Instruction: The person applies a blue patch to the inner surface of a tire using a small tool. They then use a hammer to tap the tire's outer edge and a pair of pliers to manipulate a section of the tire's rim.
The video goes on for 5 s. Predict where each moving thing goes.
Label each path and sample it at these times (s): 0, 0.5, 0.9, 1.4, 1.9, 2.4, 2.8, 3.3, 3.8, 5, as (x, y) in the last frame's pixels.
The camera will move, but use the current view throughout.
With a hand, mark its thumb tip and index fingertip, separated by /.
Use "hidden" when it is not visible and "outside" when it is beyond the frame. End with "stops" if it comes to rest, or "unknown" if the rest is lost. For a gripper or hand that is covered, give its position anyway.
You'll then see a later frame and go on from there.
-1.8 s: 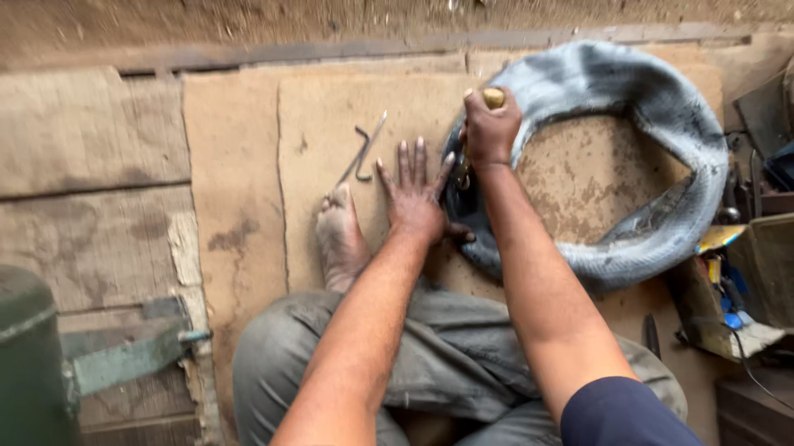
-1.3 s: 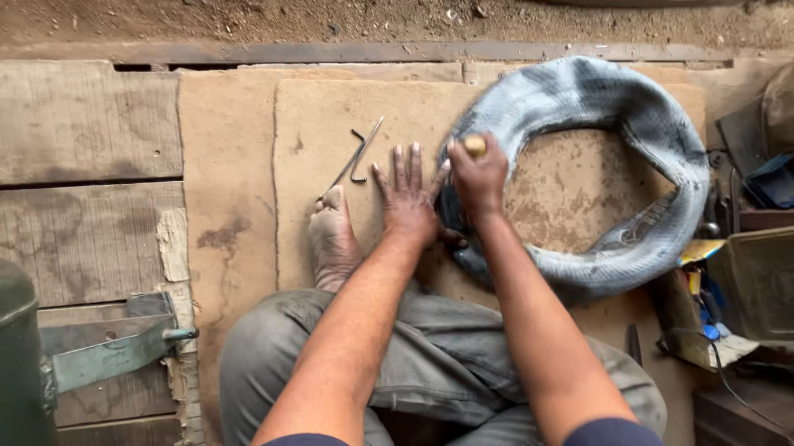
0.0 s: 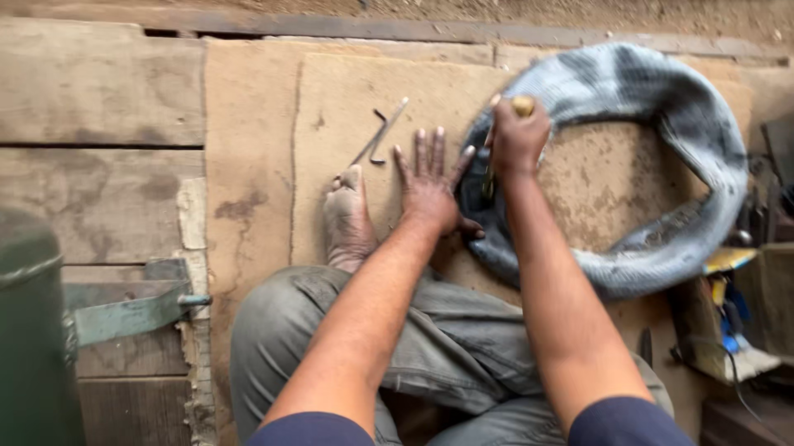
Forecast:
wooden-handled patch roller: (509, 139) (506, 149) (505, 147) (508, 118) (501, 165) (502, 127) (494, 142) (493, 168) (507, 134) (511, 157)
left hand: (478, 234)/(467, 147) (482, 229)/(472, 142) (479, 226)/(470, 144) (478, 228)/(471, 146) (479, 226)/(470, 141) (477, 230)/(469, 145) (479, 232)/(471, 146) (474, 226)/(469, 144) (474, 236)/(473, 151) (472, 217)/(478, 129)
right hand: (498, 102)/(502, 112) (489, 116)/(498, 120) (487, 117)/(497, 121) (496, 79)/(503, 88) (487, 128)/(498, 131) (494, 90)/(499, 98) (481, 111)/(490, 112) (477, 133)/(486, 130) (501, 99)/(509, 103) (516, 117)/(528, 126)

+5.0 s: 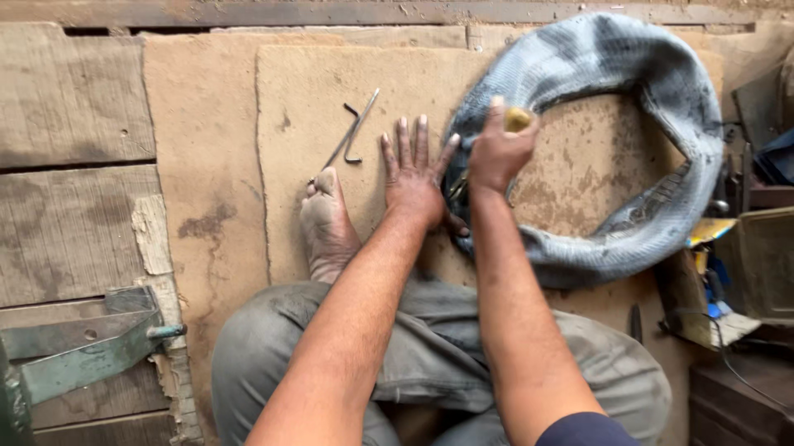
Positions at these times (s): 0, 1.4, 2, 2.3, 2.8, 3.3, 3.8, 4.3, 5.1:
wooden-handled patch roller: (494, 146) (514, 157) (533, 149) (511, 161) (502, 155) (474, 128) (526, 169) (482, 216) (480, 200)
left hand: (459, 212)/(458, 120) (473, 234)/(461, 140) (474, 249)/(462, 159) (472, 236)/(462, 140) (471, 224)/(455, 127) (470, 230)/(453, 132) (470, 237)/(460, 134) (466, 233)/(462, 138) (472, 224)/(457, 139)
right hand: (495, 104)/(509, 113) (527, 116)/(568, 125) (543, 106)/(555, 121) (519, 122)/(556, 127) (501, 114)/(525, 114) (450, 104)/(466, 104) (529, 155)/(545, 154) (476, 233)/(490, 200) (480, 223)/(487, 182)

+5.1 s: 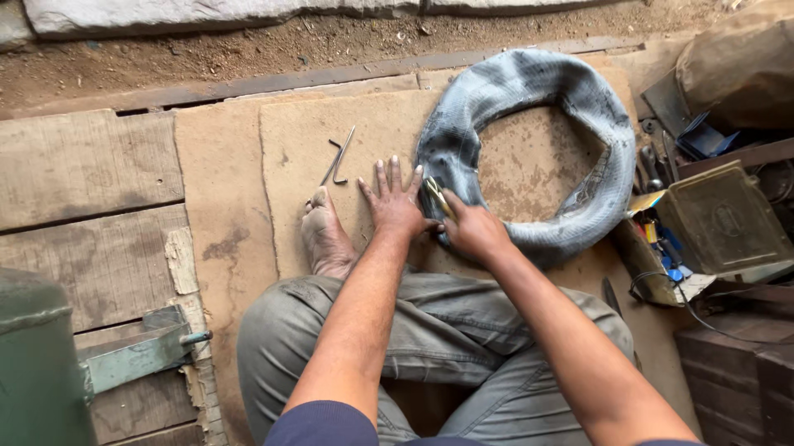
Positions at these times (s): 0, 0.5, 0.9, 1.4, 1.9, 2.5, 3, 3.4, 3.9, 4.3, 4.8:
grey-blue inside-out tire: (526, 155) (526, 155) (526, 155) (526, 155) (526, 155) (526, 155) (528, 148) (537, 144) (522, 127) stops
wooden-handled patch roller: (444, 204) (458, 230) (455, 227) (450, 198) (461, 204) (460, 192) (458, 200) (489, 207) (499, 232) (497, 233) (491, 231)
left hand: (442, 227)/(418, 162) (440, 228)/(418, 161) (439, 227)/(416, 160) (441, 227)/(419, 160) (448, 229)/(422, 159) (448, 224)/(425, 156) (434, 188)/(415, 142) (430, 154)/(411, 150) (457, 204)/(456, 179) (470, 218)/(473, 200) (475, 219)/(469, 189)
right hand: (447, 222)/(447, 190) (464, 251)/(459, 213) (459, 248)/(457, 214) (454, 217)/(454, 186) (467, 223)/(464, 198) (465, 209)/(460, 181) (460, 219)/(462, 188) (489, 222)/(490, 196) (501, 240)/(509, 231) (493, 236)/(503, 235) (487, 235)/(499, 233)

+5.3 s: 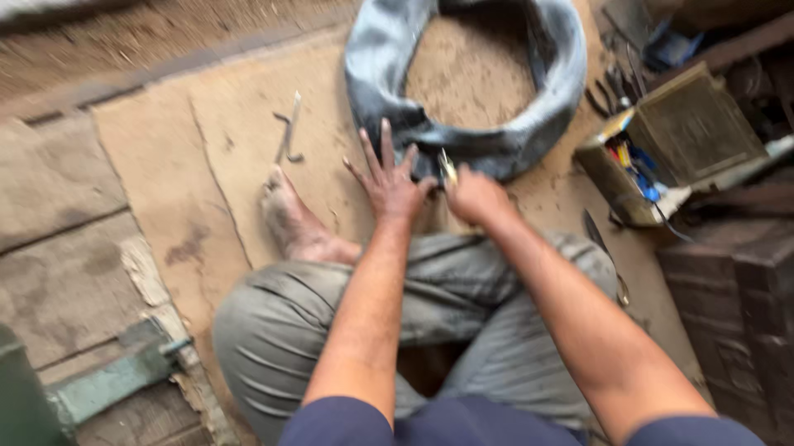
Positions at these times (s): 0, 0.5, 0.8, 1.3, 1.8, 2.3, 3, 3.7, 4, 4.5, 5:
wooden-handled patch roller: (452, 176) (439, 171) (441, 171) (442, 193) (433, 174) (426, 178) (424, 182) (421, 184) (424, 183) (433, 172) (442, 197)
left hand: (440, 182)/(419, 144) (421, 174)/(405, 145) (414, 169)/(395, 135) (417, 173)/(393, 134) (411, 174)/(390, 138) (409, 180)/(394, 146) (406, 175)/(388, 138) (402, 173)/(384, 136) (403, 176)/(386, 140) (407, 179)/(386, 143) (413, 178)/(390, 141)
right hand: (449, 183)/(464, 183) (439, 179)/(452, 178) (440, 182)/(453, 179) (439, 197)/(454, 190) (438, 184)/(449, 185) (428, 188)/(437, 194) (426, 192)/(439, 190) (419, 194)/(433, 185) (420, 188)/(435, 194) (428, 182)/(439, 206) (435, 189)/(451, 207)

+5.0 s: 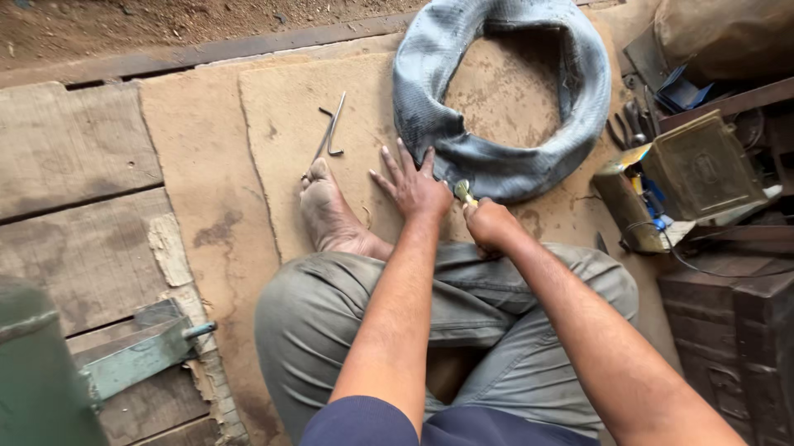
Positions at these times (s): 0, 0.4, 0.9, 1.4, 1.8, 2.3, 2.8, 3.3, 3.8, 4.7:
wooden-handled patch roller: (469, 203) (473, 181) (474, 196) (472, 201) (488, 206) (649, 195) hidden hidden hidden hidden
olive plastic toolbox with hinged lid: (676, 182) (676, 182) (676, 182) (676, 182) (676, 182) (676, 182) (678, 182) (650, 175) (616, 182) (605, 195)
dark metal pliers: (619, 134) (619, 134) (619, 134) (619, 134) (619, 134) (619, 134) (619, 134) (619, 134) (619, 134) (644, 142)
dark hex key: (324, 136) (324, 136) (324, 136) (324, 136) (324, 136) (324, 136) (324, 136) (324, 136) (324, 136) (288, 105)
left hand: (447, 181)/(428, 145) (444, 182)/(429, 148) (439, 178)/(423, 142) (440, 179)/(423, 143) (438, 172)/(418, 136) (433, 179)/(414, 141) (433, 175)/(413, 136) (428, 170)/(405, 132) (423, 161)/(400, 126) (286, 117)/(277, 115)
right hand: (467, 194)/(478, 213) (473, 187)/(483, 204) (468, 194)/(483, 205) (469, 203)/(484, 209) (500, 210)/(508, 223) (707, 184)/(710, 181) (781, 207)/(732, 196) (659, 171)/(673, 165) (653, 191)/(648, 192) (627, 132)/(630, 127)

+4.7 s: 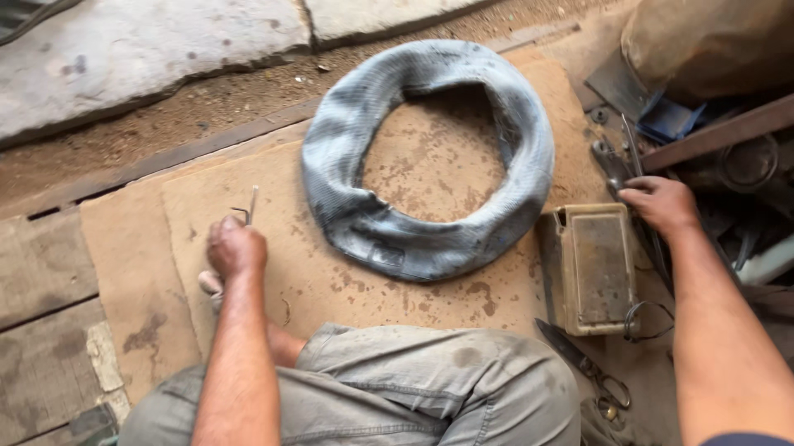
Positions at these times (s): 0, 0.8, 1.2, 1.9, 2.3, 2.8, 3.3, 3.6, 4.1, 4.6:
dark metal pliers: (639, 204) (385, 257) (388, 257) (387, 276) (404, 265) (373, 301) (277, 279) (300, 280) (332, 250) (412, 218)
dark hex key: (243, 221) (217, 237) (239, 232) (188, 243) (142, 254) (239, 279) (249, 281) (252, 278) (159, 238) (197, 245)
silver hex key: (252, 207) (252, 207) (260, 249) (246, 219) (132, 231) (241, 266) (244, 267) (256, 272) (168, 230) (200, 243)
left hand: (243, 229)/(239, 228) (234, 232)/(241, 234) (259, 238)/(252, 237) (261, 226)/(261, 227) (126, 213)/(132, 220) (242, 243)/(247, 248) (252, 248)/(256, 249) (178, 233)/(190, 245) (189, 235)/(194, 232) (217, 262)/(212, 261)
right hand: (621, 192)/(629, 184) (385, 259)/(393, 230) (390, 258)/(398, 236) (395, 272)/(395, 255) (394, 247)/(401, 256) (347, 283)/(350, 283) (263, 284)/(267, 285) (282, 284)/(287, 288) (319, 265)/(325, 257) (403, 229)/(418, 218)

